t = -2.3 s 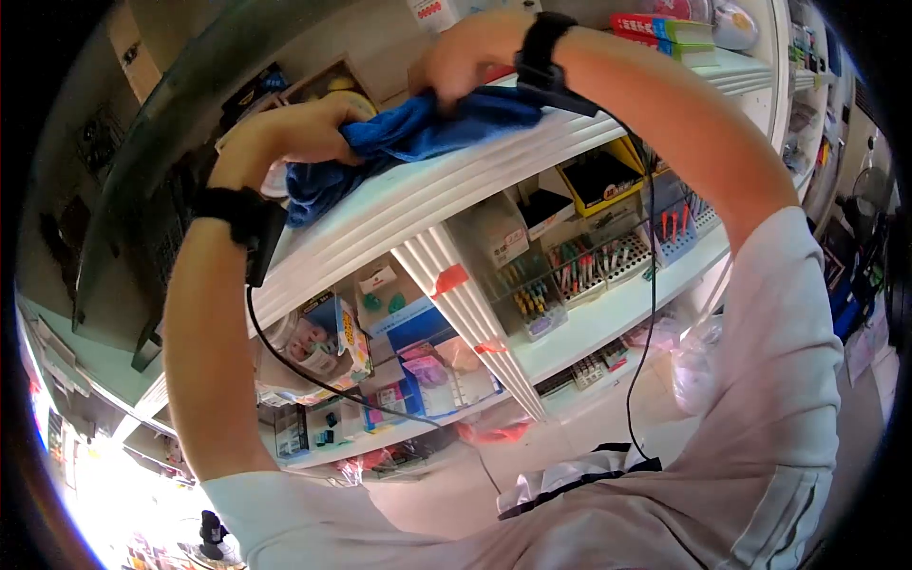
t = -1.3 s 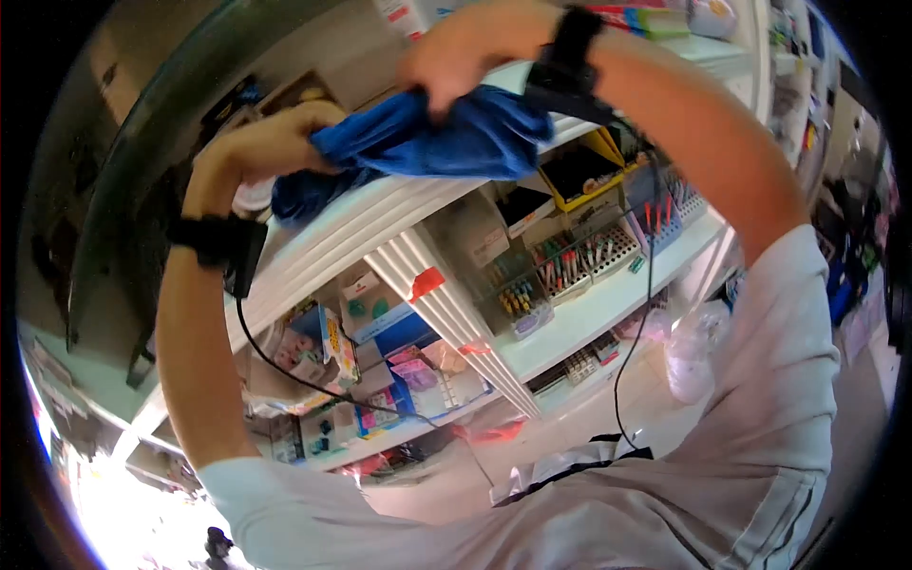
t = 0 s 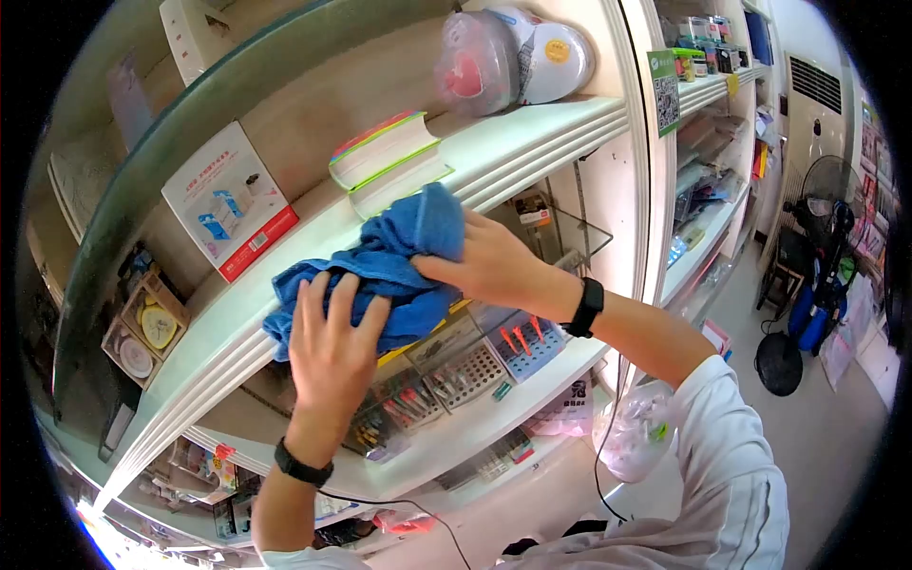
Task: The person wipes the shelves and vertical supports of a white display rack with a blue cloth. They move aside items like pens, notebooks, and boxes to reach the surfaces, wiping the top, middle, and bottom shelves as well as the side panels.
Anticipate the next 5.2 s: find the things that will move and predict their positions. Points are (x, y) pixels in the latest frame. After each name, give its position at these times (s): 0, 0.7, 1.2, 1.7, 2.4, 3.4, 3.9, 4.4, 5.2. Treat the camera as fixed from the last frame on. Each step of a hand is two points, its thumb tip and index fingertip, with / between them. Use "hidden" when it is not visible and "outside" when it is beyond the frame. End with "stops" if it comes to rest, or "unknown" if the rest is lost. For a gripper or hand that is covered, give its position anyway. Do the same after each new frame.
blue cloth: (382, 274) (525, 122) (555, 131) (577, 133) (561, 252) (572, 263) (543, 264) (513, 254) (508, 254)
left hand: (371, 319)/(378, 299) (527, 152)/(526, 99) (535, 133)/(523, 111) (570, 126)/(557, 101) (551, 262)/(541, 237) (555, 260)/(556, 245) (518, 237)/(515, 227) (490, 226)/(486, 223) (482, 210)/(475, 198)
right hand: (435, 274)/(414, 264) (533, 101)/(521, 95) (570, 127)/(562, 122) (584, 132)/(580, 118) (574, 249)/(559, 233) (589, 258)/(575, 238) (537, 248)/(523, 222) (521, 246)/(515, 245) (514, 249)/(514, 252)

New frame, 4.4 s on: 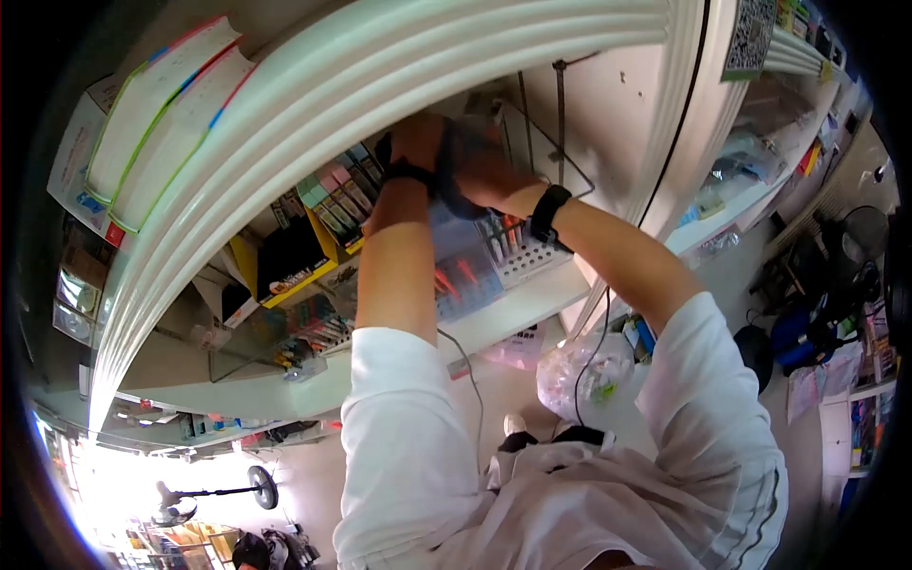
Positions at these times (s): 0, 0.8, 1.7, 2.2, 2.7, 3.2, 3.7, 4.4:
blue cloth: (453, 174) (444, 175) (454, 206) (458, 206) (461, 206) (531, 231) (495, 254) (275, 361)
left hand: (432, 130)/(430, 124) (424, 107)/(420, 90) (437, 109)/(432, 99) (430, 91)/(424, 81) (454, 144)/(451, 127) (498, 258)/(497, 229) (465, 285)/(480, 245) (272, 373)/(255, 359)
right hand: (458, 171)/(453, 165) (443, 177)/(447, 177) (446, 178)/(453, 183) (420, 146)/(413, 141) (464, 193)/(469, 188) (560, 251)/(543, 211) (531, 260)/(505, 218) (288, 366)/(264, 348)

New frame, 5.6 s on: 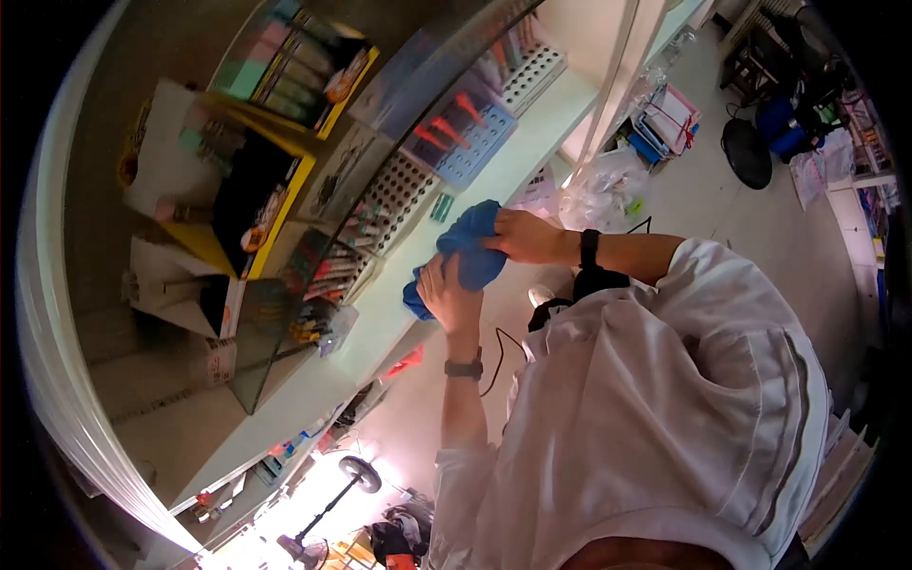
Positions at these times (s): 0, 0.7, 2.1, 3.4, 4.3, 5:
blue cloth: (467, 249) (572, 121) (396, 285) (416, 320) (415, 319) (420, 281)
left hand: (464, 272)/(457, 252) (576, 142)/(572, 119) (401, 313)/(383, 291) (413, 343)/(409, 328) (414, 341)/(408, 328) (417, 301)/(407, 283)
right hand: (496, 250)/(476, 245) (595, 126)/(583, 109) (427, 275)/(404, 271) (451, 316)/(439, 309) (451, 313)/(436, 304) (447, 272)/(431, 260)

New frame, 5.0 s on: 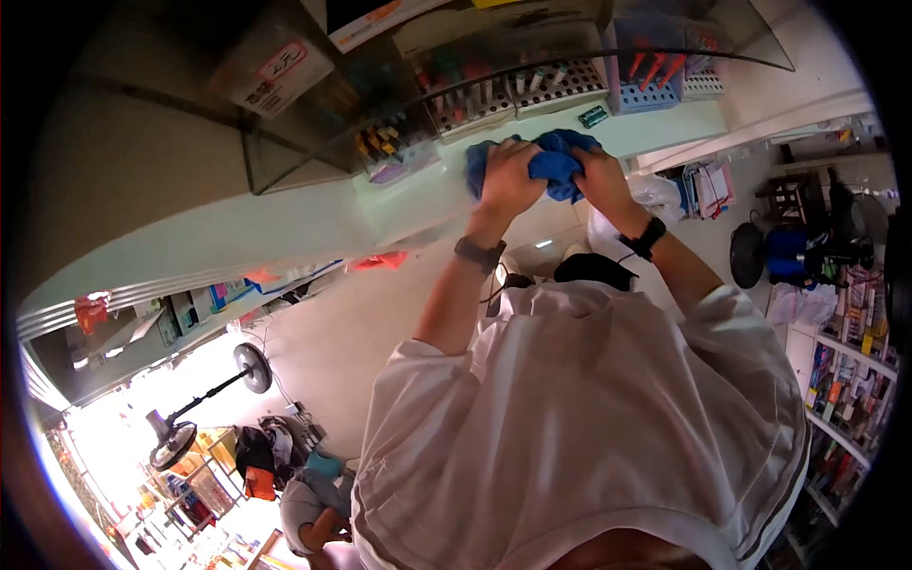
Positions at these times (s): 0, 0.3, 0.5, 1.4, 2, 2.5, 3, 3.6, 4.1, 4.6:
blue cloth: (549, 162) (505, 190) (474, 182) (388, 285) (233, 296) (262, 278) (222, 299) (465, 206) (532, 189) (534, 160)
left hand: (539, 178)/(540, 155) (498, 212)/(500, 193) (468, 200)/(470, 180) (389, 321)/(360, 329) (225, 300)/(189, 281) (233, 300)/(197, 290) (203, 280)/(187, 278) (447, 231)/(443, 207) (523, 206)/(527, 177) (525, 170)/(525, 146)
right hand: (576, 171)/(567, 151) (538, 202)/(526, 184) (506, 192)/(493, 173) (432, 275)/(383, 245) (259, 311)/(234, 217) (287, 262)/(298, 183) (237, 306)/(208, 223) (496, 205)/(467, 165) (562, 204)/(546, 183) (558, 176)/(547, 153)

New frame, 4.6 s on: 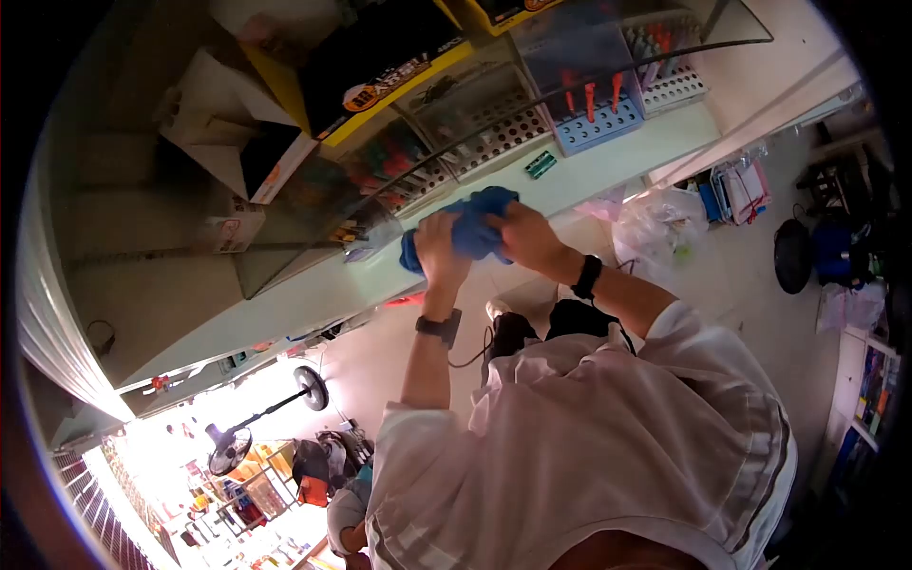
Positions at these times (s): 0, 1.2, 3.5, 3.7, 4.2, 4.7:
blue cloth: (472, 228) (493, 244) (799, 100) (804, 107) (816, 85) (825, 114)
left hand: (467, 237)/(460, 218) (486, 254)/(483, 231) unknown
right hand: (499, 240)/(484, 219) (514, 255)/(500, 237) unknown

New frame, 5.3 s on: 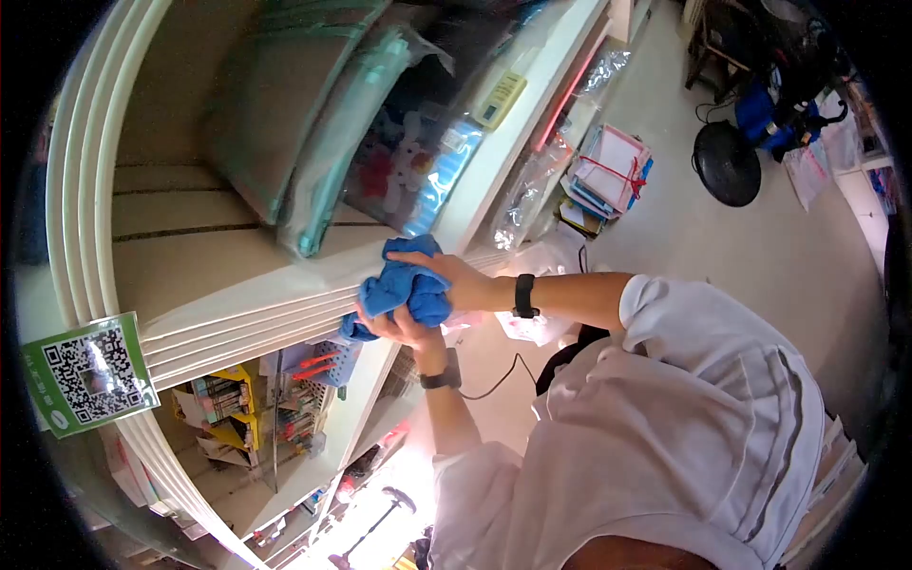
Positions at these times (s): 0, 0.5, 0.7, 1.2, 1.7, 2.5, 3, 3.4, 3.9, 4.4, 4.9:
blue cloth: (405, 285) (466, 267) (482, 232) (502, 191) (566, 72) (575, 52) (599, 14) (555, 88) (524, 101) (516, 128) (603, 130)
left hand: (419, 282)/(397, 290) (476, 270)/(455, 258) (487, 256)/(466, 231) (510, 222)/(493, 191) (577, 106)/(560, 75) (594, 72)/(572, 55) (608, 40)/(594, 24) (568, 110)/(552, 98) (526, 107)/(510, 98) (522, 151)/(503, 137) (584, 128)/(579, 124)
right hand: (416, 302)/(394, 253) (480, 268)/(463, 237) (493, 238)/(481, 225) (520, 196)/(512, 187) (587, 75)/(579, 70) (593, 59)/(580, 52) (608, 20)/(593, 12) (576, 94)/(555, 82) (537, 101)/(516, 89) (538, 132)/(514, 126) (617, 128)/(592, 103)

